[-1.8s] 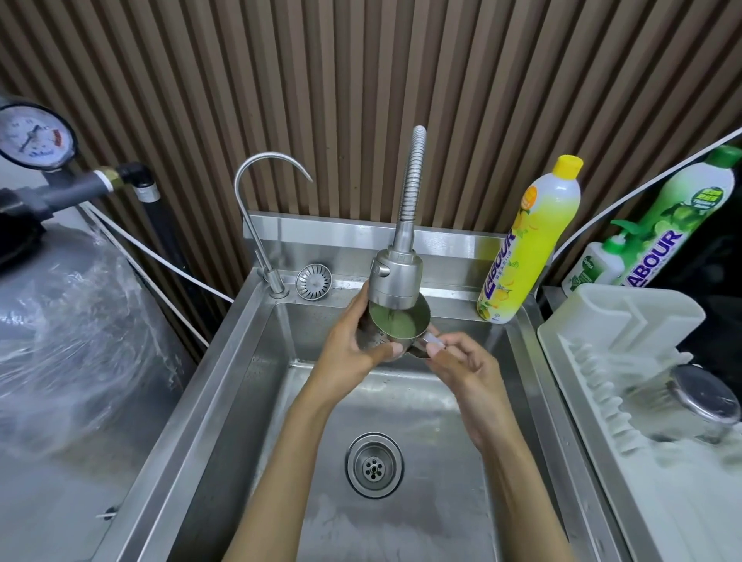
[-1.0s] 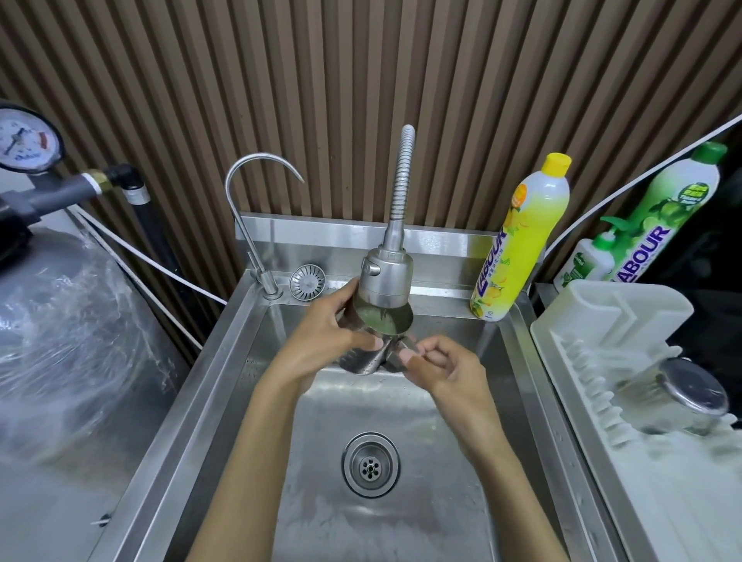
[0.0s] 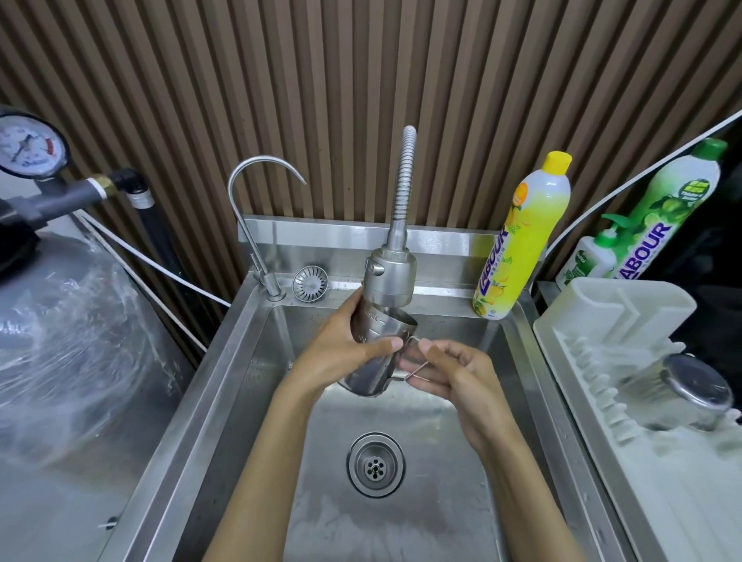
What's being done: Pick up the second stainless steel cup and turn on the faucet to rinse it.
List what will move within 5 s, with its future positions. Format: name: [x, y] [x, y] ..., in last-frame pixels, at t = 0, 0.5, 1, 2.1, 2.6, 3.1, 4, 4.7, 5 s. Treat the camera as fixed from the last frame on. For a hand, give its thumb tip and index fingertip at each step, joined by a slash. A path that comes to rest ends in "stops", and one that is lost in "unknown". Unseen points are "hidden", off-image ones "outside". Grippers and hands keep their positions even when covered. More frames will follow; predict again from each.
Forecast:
stainless steel cup with handle: [377, 348] [395, 342] [383, 326] [373, 322] [409, 344] [381, 317] [390, 304] [399, 358] [393, 317]
left hand: [404, 343]/[384, 291] [408, 370]/[389, 321] [409, 348]/[363, 285] [401, 345]/[344, 282] [432, 360]/[403, 334] [403, 338]/[361, 273] [410, 328]/[371, 266] [427, 364]/[396, 335] [419, 345]/[370, 288]
right hand: [419, 342]/[412, 350] [419, 347]/[429, 356] [417, 342]/[421, 348] [407, 336]/[409, 341] [428, 325]/[442, 339] [411, 323]/[417, 332] [420, 317]/[430, 324] [427, 340]/[444, 346] [427, 321]/[443, 328]

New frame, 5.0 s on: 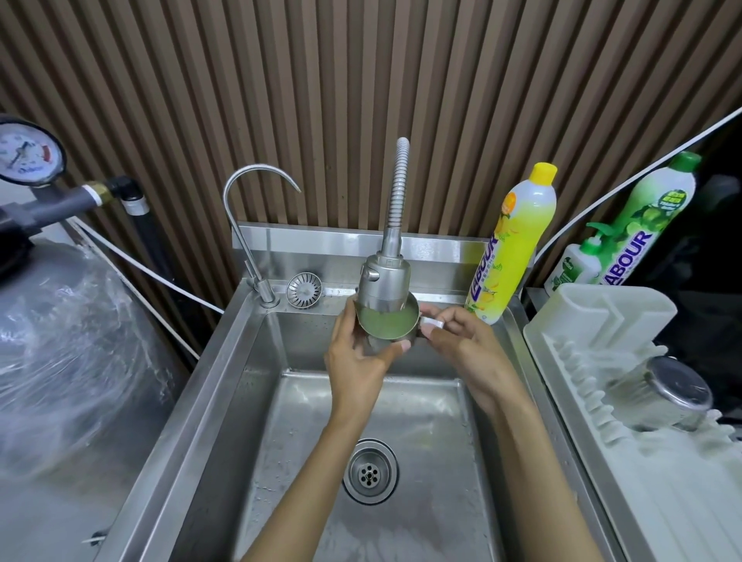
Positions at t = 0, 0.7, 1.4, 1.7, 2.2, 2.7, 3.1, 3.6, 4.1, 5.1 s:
stainless steel cup with handle: [387, 322] [382, 358] [366, 326] [384, 366] [384, 319] [370, 342] [386, 346] [412, 315] [411, 325] [375, 335]
left hand: [413, 349]/[365, 294] [406, 355]/[376, 333] [395, 341]/[338, 285] [402, 346]/[374, 337] [403, 342]/[364, 286] [386, 367]/[359, 330] [392, 392]/[377, 364] [381, 384]/[369, 359] [395, 383]/[378, 352] [404, 349]/[350, 291]
right hand: [420, 326]/[436, 332] [406, 332]/[423, 345] [396, 332]/[400, 339] [407, 328]/[420, 340] [420, 317]/[434, 324] [397, 329]/[407, 330] [403, 332]/[400, 327] [414, 345]/[400, 331] [421, 334]/[425, 333] [409, 342]/[420, 353]

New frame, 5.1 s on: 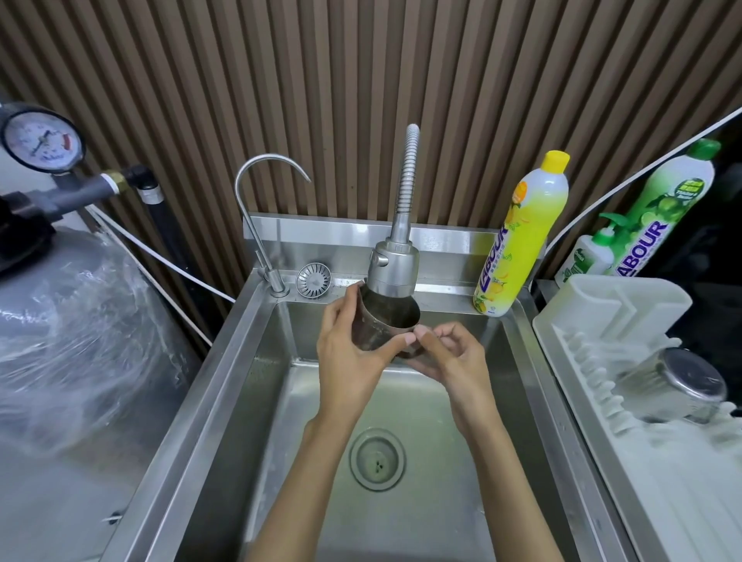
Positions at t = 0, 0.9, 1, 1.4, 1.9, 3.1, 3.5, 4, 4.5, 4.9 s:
stainless steel cup with handle: [384, 321] [392, 313] [384, 312] [383, 342] [406, 315] [388, 304] [378, 336] [404, 309] [372, 318] [419, 332]
left hand: [413, 335]/[359, 277] [417, 339]/[371, 281] [410, 335]/[366, 272] [423, 329]/[363, 295] [427, 346]/[389, 299] [410, 328]/[365, 273] [408, 323]/[368, 296] [422, 336]/[398, 285] [407, 316]/[351, 272] [421, 336]/[407, 307]
right hand: [417, 329]/[428, 340] [425, 325]/[440, 331] [414, 324]/[425, 332] [419, 327]/[418, 342] [440, 318]/[450, 326] [425, 312]/[433, 319] [418, 321]/[413, 338] [440, 316]/[450, 322] [409, 315]/[412, 327] [443, 302]/[458, 319]

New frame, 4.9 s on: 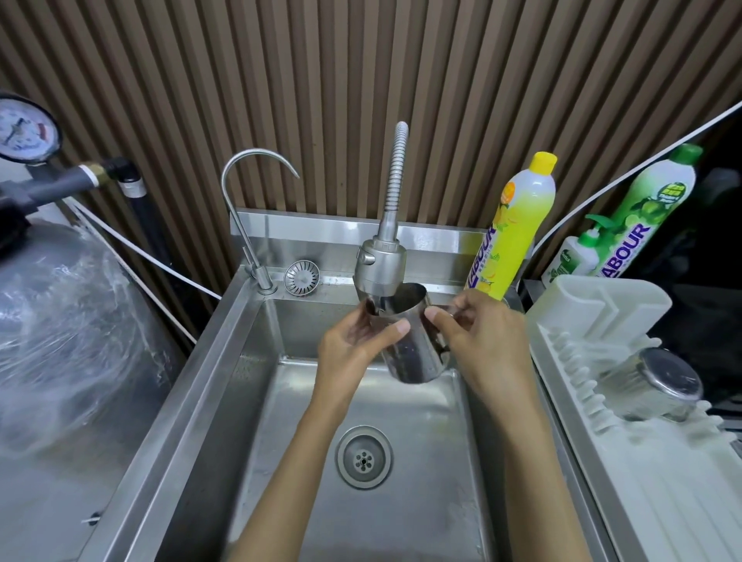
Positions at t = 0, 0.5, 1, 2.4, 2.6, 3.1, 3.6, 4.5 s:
stainless steel cup with handle: [406, 331] [366, 312] [397, 347] [391, 311] [377, 308] [395, 349] [375, 298] [397, 301]
left hand: [408, 335]/[394, 306] [390, 329]/[348, 269] [417, 335]/[392, 318] [408, 343]/[373, 293] [402, 331]/[359, 267] [418, 336]/[393, 326] [394, 326]/[363, 272] [408, 331]/[378, 284]
right hand: [429, 302]/[445, 319] [399, 323]/[400, 330] [424, 314]/[439, 330] [425, 311]/[435, 317] [411, 315]/[418, 324] [414, 312]/[432, 330] [410, 303]/[419, 309] [429, 305]/[434, 311]

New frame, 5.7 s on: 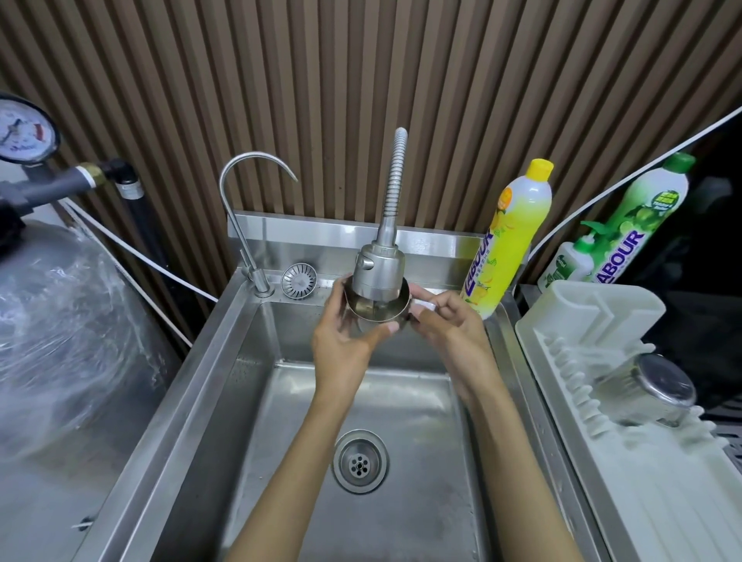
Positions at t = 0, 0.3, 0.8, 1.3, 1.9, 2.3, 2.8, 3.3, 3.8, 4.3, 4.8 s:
stainless steel cup with handle: [377, 305] [355, 327] [399, 329] [349, 305] [383, 335] [380, 330] [385, 328] [387, 329] [361, 325] [368, 324] [381, 348]
left hand: [397, 331]/[360, 274] [390, 324]/[339, 282] [405, 340]/[392, 311] [381, 328]/[330, 268] [392, 349]/[379, 327] [384, 358]/[378, 345] [361, 380]/[371, 369] [407, 376]/[381, 336] [384, 354]/[344, 293] [379, 352]/[343, 281] [395, 372]/[376, 326]
right hand: [411, 306]/[427, 315] [390, 318]/[394, 328] [421, 308]/[437, 324] [383, 322]/[390, 326] [399, 321]/[415, 329] [381, 328]/[378, 313] [388, 363]/[377, 353] [408, 337]/[425, 341] [391, 336]/[408, 347] [398, 337]/[415, 351] [409, 337]/[424, 351]

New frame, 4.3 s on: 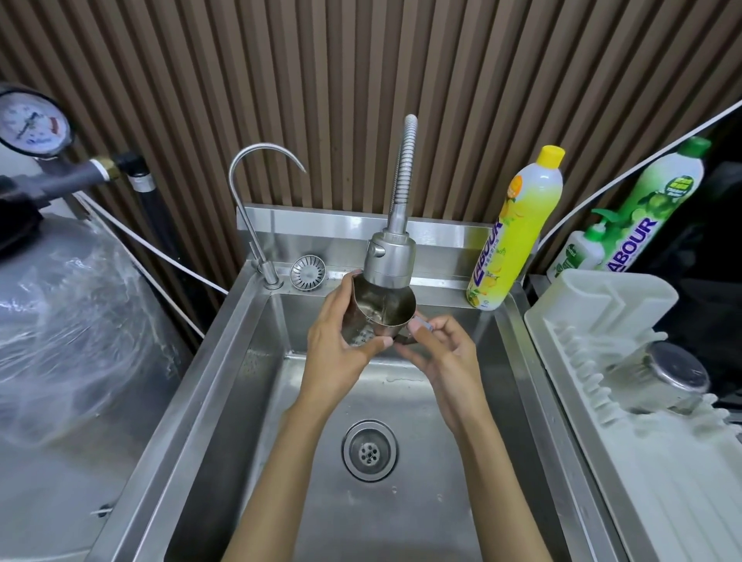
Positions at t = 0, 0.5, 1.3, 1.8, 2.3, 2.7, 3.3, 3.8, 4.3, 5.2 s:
stainless steel cup with handle: [379, 312] [392, 336] [393, 344] [388, 293] [388, 335] [411, 304] [381, 334] [404, 296] [378, 324] [372, 308]
left hand: [390, 340]/[354, 269] [406, 359]/[386, 314] [420, 339]/[386, 306] [412, 328]/[372, 263] [423, 325]/[382, 282] [425, 335]/[399, 288] [412, 327]/[370, 287] [423, 331]/[388, 283] [411, 306]/[363, 270] [399, 326]/[354, 271]
right hand: [409, 325]/[426, 338] [419, 325]/[435, 339] [427, 317]/[434, 335] [420, 305]/[430, 313] [428, 310]/[430, 326] [443, 299]/[449, 305] [420, 312]/[418, 329] [440, 301]/[448, 308] [420, 305]/[414, 319] [404, 320]/[406, 330]

